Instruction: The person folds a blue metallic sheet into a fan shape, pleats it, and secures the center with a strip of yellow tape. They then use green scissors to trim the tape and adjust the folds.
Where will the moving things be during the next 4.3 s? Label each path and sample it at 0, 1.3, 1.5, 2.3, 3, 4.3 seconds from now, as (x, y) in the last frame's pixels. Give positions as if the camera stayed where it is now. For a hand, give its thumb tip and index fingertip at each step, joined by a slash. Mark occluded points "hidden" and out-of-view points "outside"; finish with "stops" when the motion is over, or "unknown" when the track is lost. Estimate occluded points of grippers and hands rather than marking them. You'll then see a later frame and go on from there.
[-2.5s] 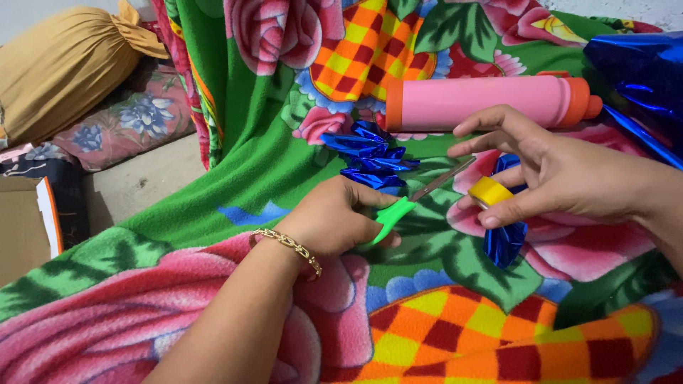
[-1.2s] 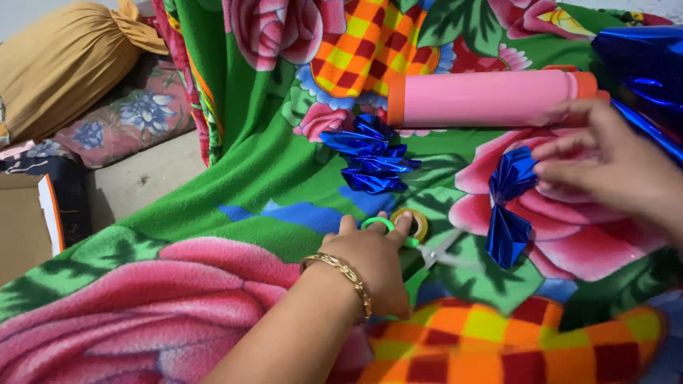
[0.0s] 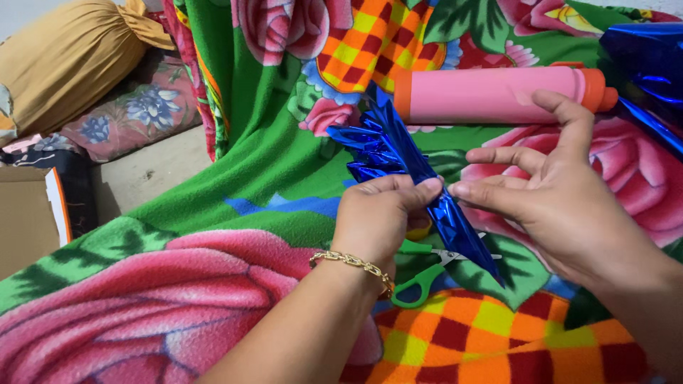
pleated blue foil fan: (439, 197) (434, 213) (434, 213) (437, 214) (432, 210) (430, 203)
pink bottle with orange ends: (502, 96) (502, 96) (502, 96) (496, 94) (501, 114) (539, 192)
left hand: (440, 180)/(427, 197) (441, 215)/(430, 219) (441, 216)/(429, 222) (443, 218)/(431, 219) (439, 215)/(422, 222) (432, 200)/(422, 208)
right hand: (471, 190)/(530, 103) (434, 78)/(435, 60) (436, 86)/(438, 64) (439, 109)/(434, 57) (495, 143)/(479, 51) (544, 235)/(579, 125)

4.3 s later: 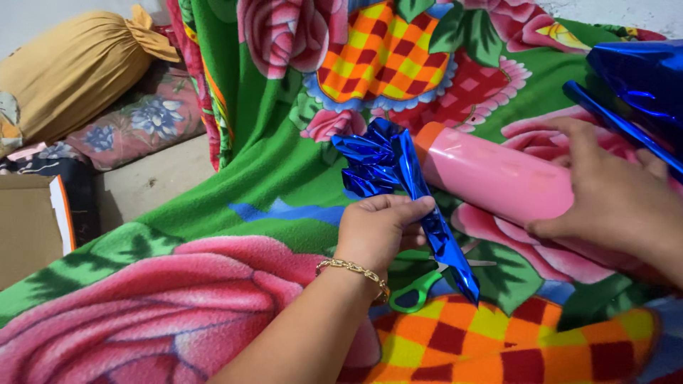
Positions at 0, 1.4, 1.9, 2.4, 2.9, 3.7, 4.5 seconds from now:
pleated blue foil fan: (426, 205) (452, 200) (456, 169) (459, 160) (448, 198) (461, 202) (450, 162)
pink bottle with orange ends: (525, 192) (554, 188) stops
left hand: (428, 201)/(419, 209) (438, 191)/(436, 189) (436, 187)/(431, 180) (450, 187)/(438, 180) (435, 180)/(436, 184) (441, 215)/(456, 197) (448, 193)/(446, 191)
right hand: (533, 234)/(560, 131) (480, 223)/(464, 195) (471, 195)/(458, 192) (470, 185)/(459, 178) (470, 202)/(458, 198) (479, 191)/(465, 186) (485, 180)/(469, 181)

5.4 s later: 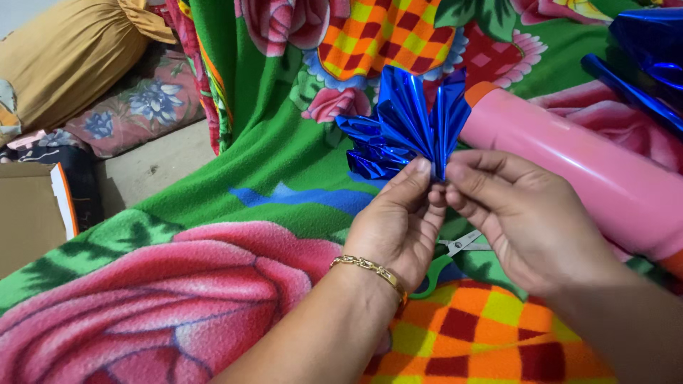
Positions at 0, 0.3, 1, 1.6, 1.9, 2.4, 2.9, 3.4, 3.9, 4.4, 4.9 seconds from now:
pleated blue foil fan: (432, 139) (458, 139) (478, 140) (443, 134) (449, 130) (451, 127) (468, 142) (478, 143) (472, 140) (460, 137) (451, 138)
left hand: (421, 166)/(426, 162) (434, 165)/(440, 164) (451, 177)/(442, 170) (434, 170)/(441, 171) (441, 169)/(443, 172) (439, 168)/(438, 164) (452, 177)/(445, 168) (453, 174)/(446, 162) (448, 168)/(442, 155) (442, 167)/(435, 153) (427, 140)/(425, 123)
right hand: (468, 169)/(457, 160) (470, 177)/(441, 173) (469, 172)/(454, 172) (465, 146)/(475, 106) (475, 137)/(478, 114) (477, 149)/(459, 143) (480, 166)/(468, 152) (483, 168)/(466, 145) (495, 153)/(480, 142) (480, 151)/(468, 139) (468, 159)/(466, 140)

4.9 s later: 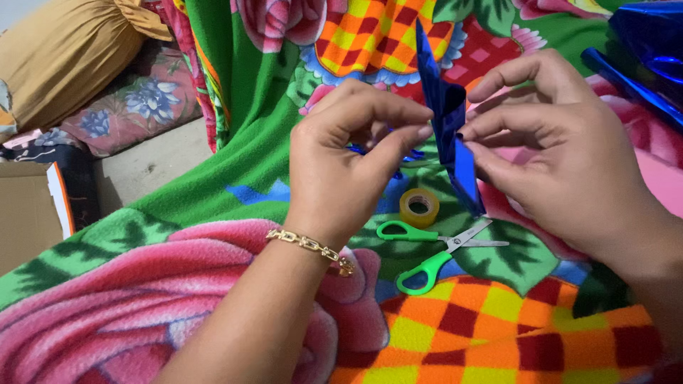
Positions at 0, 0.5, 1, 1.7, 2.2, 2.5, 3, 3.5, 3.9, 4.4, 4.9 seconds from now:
pleated blue foil fan: (448, 133) (453, 192) (447, 202) (452, 200) (452, 201) (452, 204) (450, 204) (449, 208) (449, 210) (447, 207) (453, 212)
left hand: (423, 136)/(421, 119) (439, 177)/(432, 166) (440, 189)/(434, 182) (433, 184)/(426, 177) (435, 184)/(428, 181) (435, 188)/(426, 189) (436, 189)/(424, 188) (436, 189)/(426, 189) (438, 185)/(432, 183) (436, 181)/(429, 181) (443, 188)/(435, 183)
right hand: (466, 155)/(463, 136) (465, 187)/(467, 173) (461, 190)/(465, 179) (586, 115)/(589, 111) (571, 90)/(570, 89) (474, 168)/(473, 172) (461, 184)/(460, 182) (460, 200)/(459, 185) (455, 195)/(447, 172) (460, 193)/(455, 170) (464, 195)/(452, 182)

